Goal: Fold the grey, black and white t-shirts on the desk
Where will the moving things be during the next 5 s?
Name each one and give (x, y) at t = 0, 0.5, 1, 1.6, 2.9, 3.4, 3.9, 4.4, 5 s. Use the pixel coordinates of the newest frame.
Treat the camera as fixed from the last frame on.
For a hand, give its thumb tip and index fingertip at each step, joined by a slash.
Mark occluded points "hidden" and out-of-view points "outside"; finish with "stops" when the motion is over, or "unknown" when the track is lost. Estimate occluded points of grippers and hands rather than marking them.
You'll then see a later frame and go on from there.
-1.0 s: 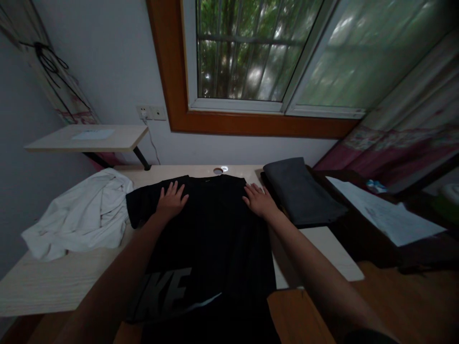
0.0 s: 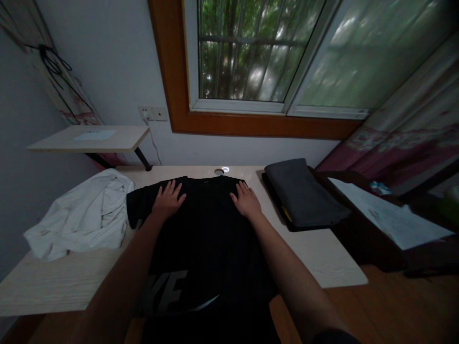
black Nike t-shirt: (206, 242) (212, 250) (214, 253) (209, 245) stops
left hand: (185, 196)/(180, 185) (189, 204)/(184, 192) (192, 205)/(186, 192) (189, 197)/(185, 186) stops
right hand: (232, 194)/(238, 185) (238, 202)/(243, 191) (240, 204)/(244, 194) (224, 196)/(228, 187) (233, 195)/(236, 187) stops

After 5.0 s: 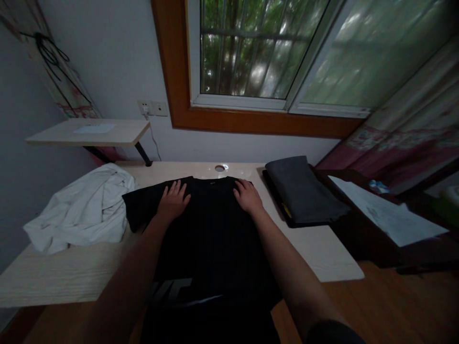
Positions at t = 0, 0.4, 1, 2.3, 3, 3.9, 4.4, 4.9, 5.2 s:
left hand: (188, 196)/(185, 185) (192, 192)/(186, 182) (190, 196)/(188, 184) (139, 176)/(138, 165) (179, 209)/(186, 193) (152, 225)/(162, 218) (159, 231)/(166, 229) (166, 225)/(174, 219) (195, 214)/(195, 200)

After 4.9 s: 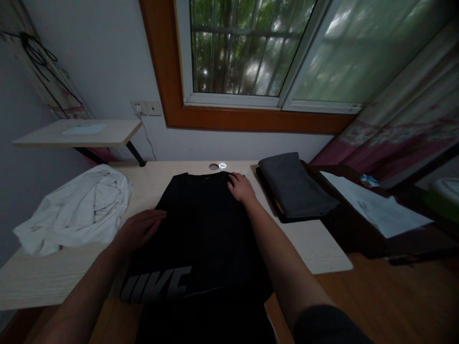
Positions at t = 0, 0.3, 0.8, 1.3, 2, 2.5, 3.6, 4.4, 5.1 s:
left hand: (159, 224)/(168, 218) (188, 213)/(189, 198) (186, 194)/(182, 183) (192, 205)/(190, 191) (185, 196)/(181, 184) (187, 203)/(189, 191) (189, 223)/(193, 204) (178, 214)/(181, 197) (174, 188)/(173, 183)
right hand: (229, 183)/(230, 175) (229, 183)/(230, 175) (229, 183)/(229, 175) (229, 183)/(230, 175) (229, 183)/(230, 175) (229, 183)/(230, 175) (229, 183)/(230, 176) (237, 206)/(236, 193) unknown

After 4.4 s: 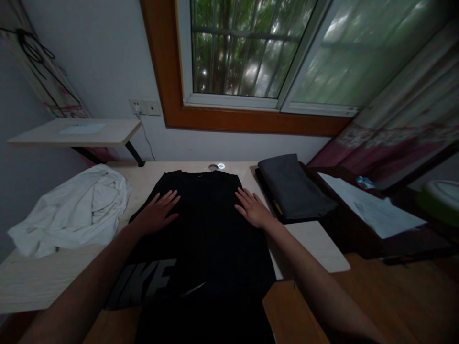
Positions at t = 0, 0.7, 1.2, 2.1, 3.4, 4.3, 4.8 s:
left hand: (177, 215)/(180, 198) (173, 189)/(173, 184) (176, 187)/(174, 178) (174, 215)/(175, 199) (170, 208)/(171, 194) (171, 196)/(172, 183) (170, 197)/(171, 184)

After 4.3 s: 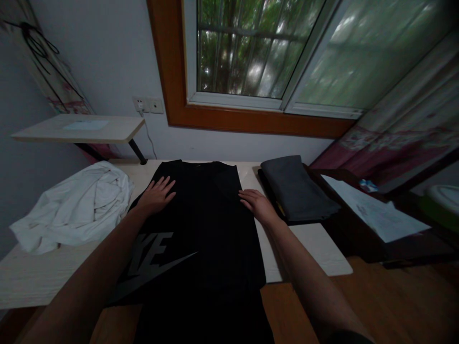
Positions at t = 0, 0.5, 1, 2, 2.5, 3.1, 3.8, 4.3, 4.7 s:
left hand: (173, 195)/(174, 182) (172, 196)/(173, 183) (171, 195)/(173, 184) (159, 213)/(164, 202) (162, 198)/(167, 189) (162, 196)/(167, 186) (164, 198)/(170, 189) (188, 209)/(190, 196) (181, 212)/(185, 200)
right hand: (243, 201)/(237, 196) (247, 206)/(234, 199) (242, 207)/(235, 204) (250, 200)/(239, 194) (247, 191)/(237, 185) (246, 188)/(239, 185) (233, 194)/(230, 185) (214, 202)/(217, 190) (240, 202)/(240, 193)

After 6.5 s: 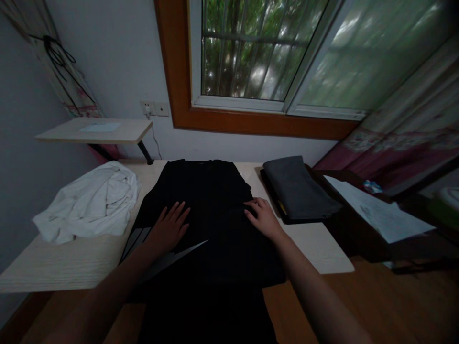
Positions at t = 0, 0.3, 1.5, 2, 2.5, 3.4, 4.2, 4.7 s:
left hand: (186, 225)/(191, 210) (185, 233)/(190, 217) (210, 190)/(210, 185) (209, 188)/(211, 180) (209, 187)/(212, 182) (220, 194)/(222, 185) unknown
right hand: (247, 211)/(244, 204) (252, 207)/(248, 210) (241, 206)/(238, 204) (251, 204)/(247, 197) (254, 204)/(248, 196) (230, 194)/(228, 186) (226, 181)/(229, 173) (234, 191)/(234, 182)

